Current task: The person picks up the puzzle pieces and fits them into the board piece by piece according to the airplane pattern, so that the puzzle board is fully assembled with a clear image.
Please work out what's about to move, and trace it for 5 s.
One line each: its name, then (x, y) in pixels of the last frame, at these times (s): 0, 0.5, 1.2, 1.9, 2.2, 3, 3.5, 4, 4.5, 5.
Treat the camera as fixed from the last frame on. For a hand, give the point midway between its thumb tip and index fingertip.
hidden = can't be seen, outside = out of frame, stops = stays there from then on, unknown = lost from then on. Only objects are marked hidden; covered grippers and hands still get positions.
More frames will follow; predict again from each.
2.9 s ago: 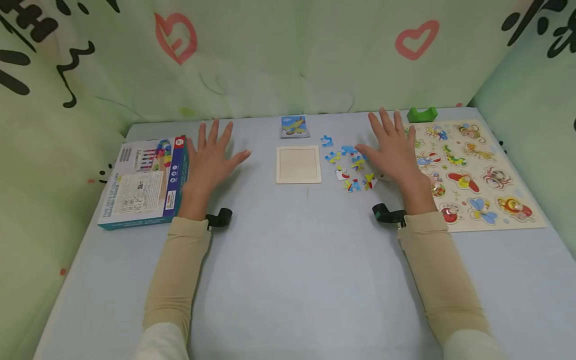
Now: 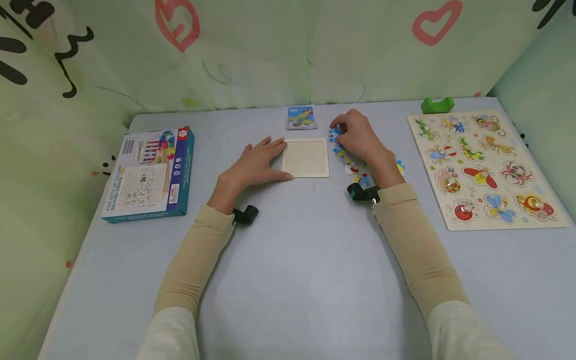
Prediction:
blue corner puzzle piece with cloud: (334, 134) (325, 137) (303, 147) (300, 148) (300, 148) (294, 155) (292, 159) (292, 160) (293, 164) (296, 157)
right hand: (342, 135) (335, 132) (312, 142) (308, 144) (310, 146) (306, 155) (308, 156) (309, 160) stops

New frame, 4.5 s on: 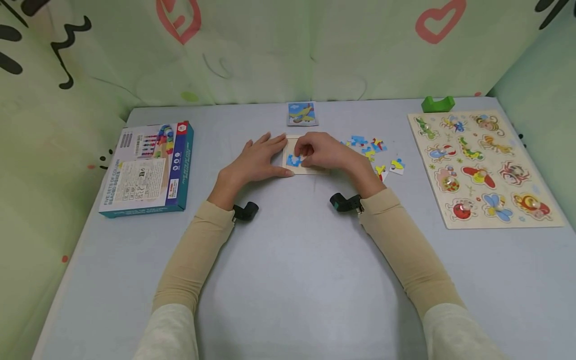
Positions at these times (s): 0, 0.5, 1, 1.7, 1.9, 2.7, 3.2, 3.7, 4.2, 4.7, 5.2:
blue corner puzzle piece with cloud: (293, 161) (296, 154) (298, 154) (294, 145) stops
right hand: (307, 161) (307, 160) (307, 152) (304, 143) (303, 142) (304, 146) (306, 146) (317, 143) (351, 134) (364, 141) (364, 141)

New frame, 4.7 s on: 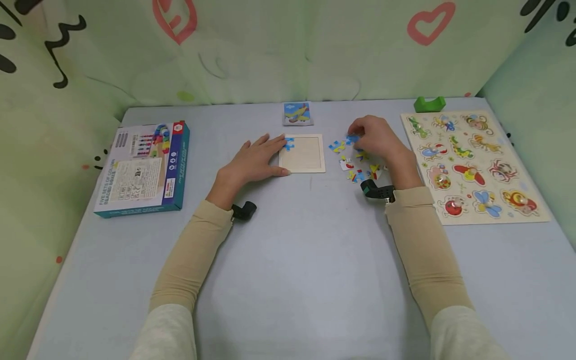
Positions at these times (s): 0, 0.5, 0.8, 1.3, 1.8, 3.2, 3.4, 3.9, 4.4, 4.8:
blue sky edge puzzle piece: (352, 139) (352, 140) (352, 140) (350, 138) (334, 139) (298, 141) (297, 140) (295, 141) (296, 142) (301, 141)
right hand: (359, 140) (359, 140) (359, 140) (359, 137) (345, 137) (311, 136) (311, 136) (310, 137) (308, 141) (310, 143)

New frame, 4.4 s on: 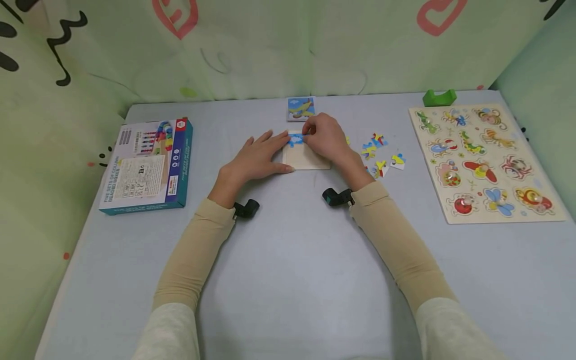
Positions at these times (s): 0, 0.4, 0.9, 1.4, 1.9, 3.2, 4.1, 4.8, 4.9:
right hand: (312, 138) (315, 139) (316, 139) (316, 140) (327, 138) (366, 141) (389, 133) stops

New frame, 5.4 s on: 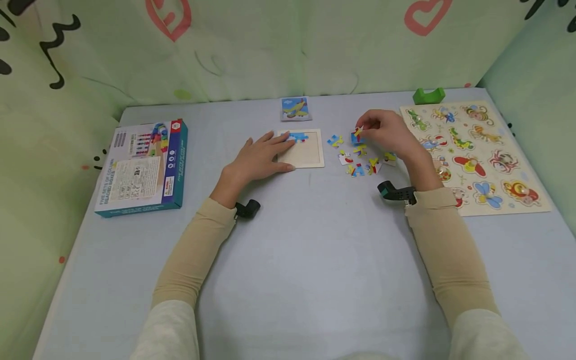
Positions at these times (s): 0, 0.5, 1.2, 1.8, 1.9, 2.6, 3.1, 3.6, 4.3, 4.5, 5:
blue puzzle piece with red airplane tail: (357, 135) (321, 142) (313, 144) (313, 140) stops
right hand: (363, 132) (330, 137) (323, 144) (324, 137) (323, 136) (314, 142) (320, 138) stops

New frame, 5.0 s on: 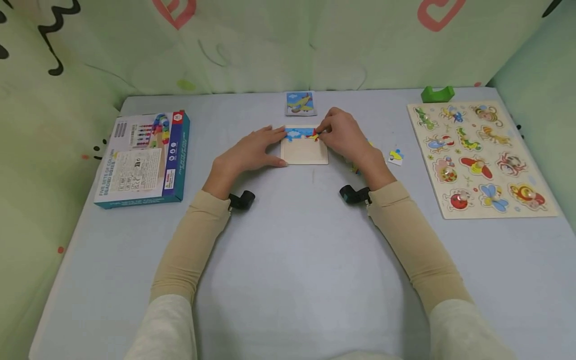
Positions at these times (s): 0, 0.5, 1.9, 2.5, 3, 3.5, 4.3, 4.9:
blue puzzle piece with yellow wing: hidden hidden (340, 138) (340, 138) (341, 137) (341, 138) (326, 138) (299, 141)
right hand: (327, 135) (337, 128) (359, 133) (350, 137) (351, 136) (353, 138) (340, 135) (314, 138)

